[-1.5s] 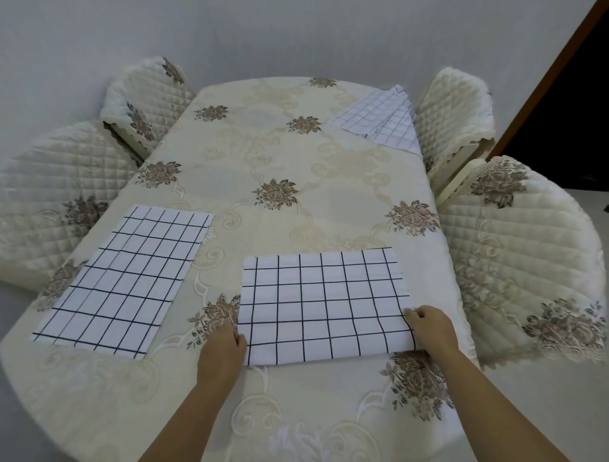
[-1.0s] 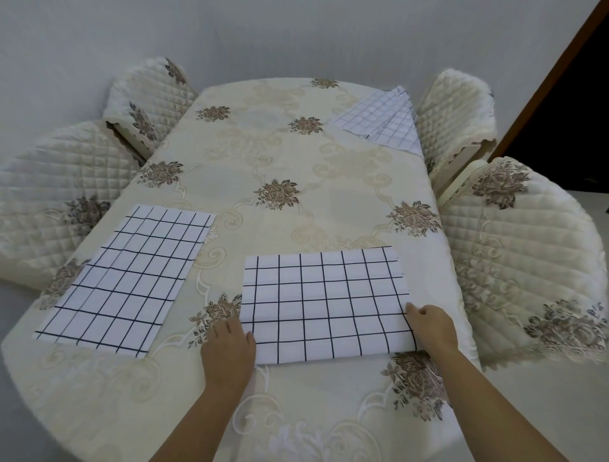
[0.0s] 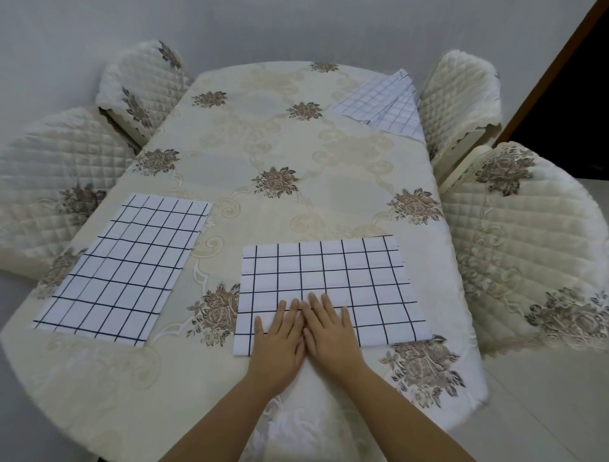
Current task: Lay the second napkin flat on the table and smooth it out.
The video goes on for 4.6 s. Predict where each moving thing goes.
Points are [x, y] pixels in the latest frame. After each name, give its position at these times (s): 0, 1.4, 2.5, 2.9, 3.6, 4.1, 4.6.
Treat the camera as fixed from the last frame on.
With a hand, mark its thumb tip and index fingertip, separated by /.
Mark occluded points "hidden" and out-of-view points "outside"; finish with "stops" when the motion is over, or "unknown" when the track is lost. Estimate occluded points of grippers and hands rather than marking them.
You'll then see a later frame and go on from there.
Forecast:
white grid-pattern napkin: [324, 293] [329, 282] [326, 293] [327, 293] [363, 269] stops
left hand: [301, 327]/[299, 297] [301, 324]/[300, 318] [277, 304]/[274, 309] [263, 311]/[269, 312] [305, 286]/[311, 285] [303, 288]/[299, 273] [326, 296]/[322, 276]
right hand: [306, 331]/[304, 307] [384, 332]/[370, 319] [352, 320]/[346, 315] [389, 296]/[388, 298] [422, 290]/[420, 288] [411, 286]/[412, 279] [339, 295]/[341, 283]

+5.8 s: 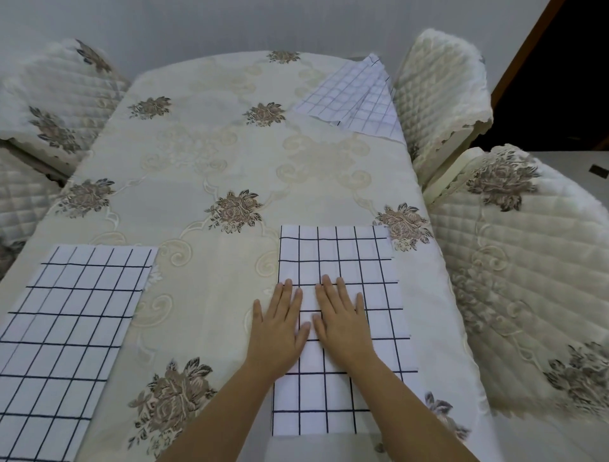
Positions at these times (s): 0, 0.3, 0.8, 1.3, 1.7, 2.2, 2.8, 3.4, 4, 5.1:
left hand: [303, 310]/[292, 293] [281, 314]/[276, 287] [301, 285]/[300, 273] [310, 266]/[295, 250] [287, 252]/[276, 228] [306, 247]/[295, 226] [276, 259]/[268, 238] [290, 268]/[278, 241] [296, 270]/[280, 243] [290, 275]/[274, 268]
right hand: [317, 316]/[320, 296] [375, 299]/[384, 275] [335, 273]/[338, 252] [320, 262]/[325, 246] [380, 254]/[388, 230] [322, 246]/[324, 221] [405, 244]/[403, 228] [397, 252]/[395, 253] [387, 251]/[394, 253] [398, 249]/[400, 234]

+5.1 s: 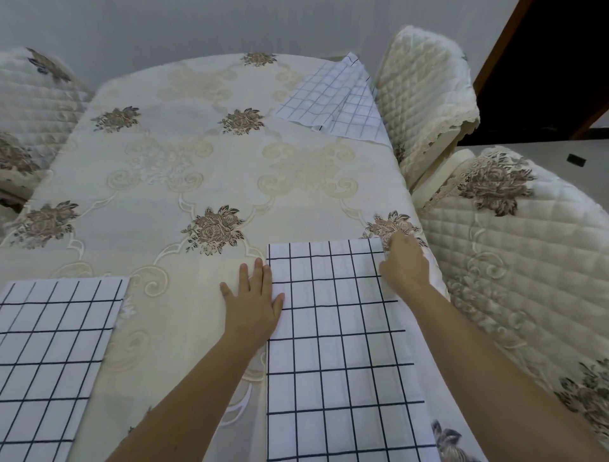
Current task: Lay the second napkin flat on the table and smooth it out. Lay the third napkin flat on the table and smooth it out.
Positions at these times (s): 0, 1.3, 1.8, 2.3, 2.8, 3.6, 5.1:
white grid-pattern napkin: [339, 345] [339, 339] [339, 340] [339, 340] [338, 340] [340, 340] [327, 343]
left hand: [278, 298]/[260, 289] [271, 265]/[258, 254] [282, 324]/[261, 299] [286, 336]/[260, 315] [292, 352]/[262, 319] [297, 417]/[272, 376] outside
right hand: [391, 263]/[393, 245] [349, 275]/[357, 242] [349, 276]/[356, 243] [294, 343]/[300, 317] [369, 347]/[377, 304] [346, 402]/[355, 347] outside

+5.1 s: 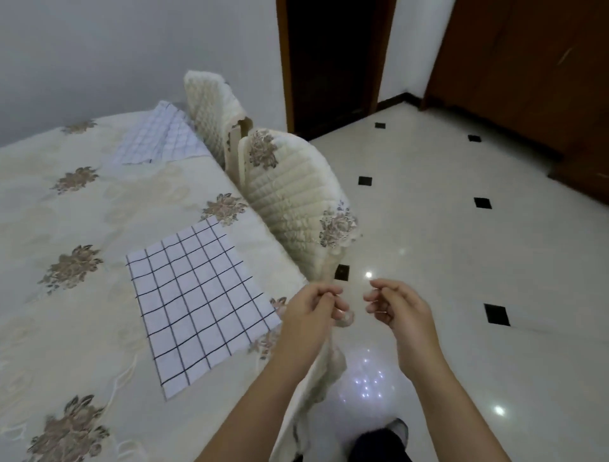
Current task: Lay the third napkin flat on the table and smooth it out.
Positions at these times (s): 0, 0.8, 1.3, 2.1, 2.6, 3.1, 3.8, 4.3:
left hand: [323, 297]/[338, 294] [424, 107]/[435, 98] [366, 58]/[374, 50] [279, 35]/[282, 29] [202, 30]/[204, 23] [139, 39]/[138, 32] [107, 83]/[100, 80] [135, 112]/[140, 122]
right hand: [380, 293]/[365, 285] [449, 112]/[441, 107] [398, 43]/[392, 38] [292, 21]/[287, 18] [208, 16]/[204, 14] [134, 24]/[131, 20] [89, 75]/[90, 71] [123, 117]/[127, 117]

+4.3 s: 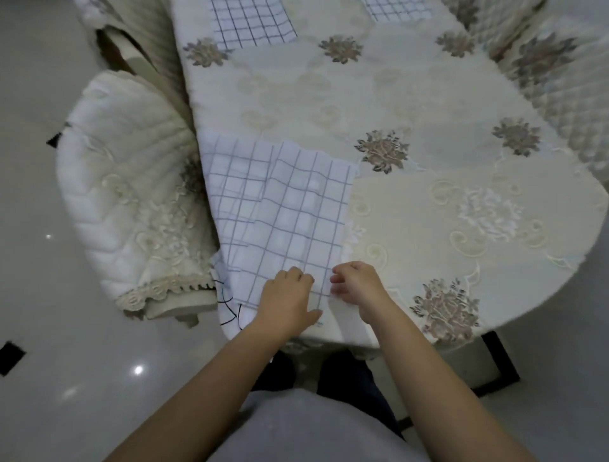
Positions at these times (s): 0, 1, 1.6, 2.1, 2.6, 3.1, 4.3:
white grid-pattern napkin: [281, 219] [297, 223] [332, 215] [449, 215] [518, 201] [468, 220] [447, 234]
left hand: [320, 303]/[309, 274] [334, 292]/[332, 285] [417, 237]/[406, 226] [508, 213]/[487, 200] [520, 190]/[516, 195] [423, 204]/[429, 219] [406, 244]/[408, 246]
right hand: [337, 267]/[332, 272] [345, 255]/[343, 266] [440, 224]/[429, 223] [579, 185]/[572, 195] [584, 151]/outside [459, 231]/[478, 238] [502, 227]/[512, 227]

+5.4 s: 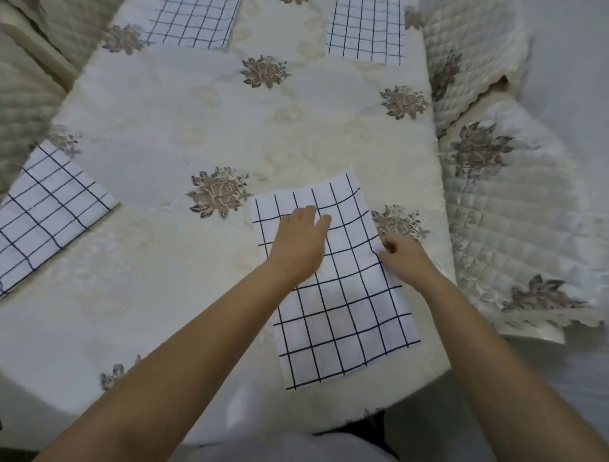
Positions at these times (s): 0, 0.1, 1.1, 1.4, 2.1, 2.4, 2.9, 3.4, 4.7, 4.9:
white grid-pattern napkin: [330, 278] [336, 275] [331, 254] [328, 258] [351, 249] [349, 236] stops
left hand: [302, 253]/[316, 228] [321, 243]/[344, 218] [293, 216]/[285, 223] [275, 247]/[274, 252] [293, 256]/[292, 268] [296, 242]/[293, 255] [292, 254]/[284, 271] [314, 277]/[307, 259] [328, 234]/[315, 210] [319, 232]/[304, 209]
right hand: [381, 251]/[387, 252] [381, 245]/[388, 246] [356, 173]/[354, 165] [306, 209]/[299, 184] [356, 262]/[358, 241] [349, 254]/[353, 231] [349, 266]/[351, 248] [323, 273]/[328, 251] [330, 235]/[336, 219] [333, 234]/[341, 219]

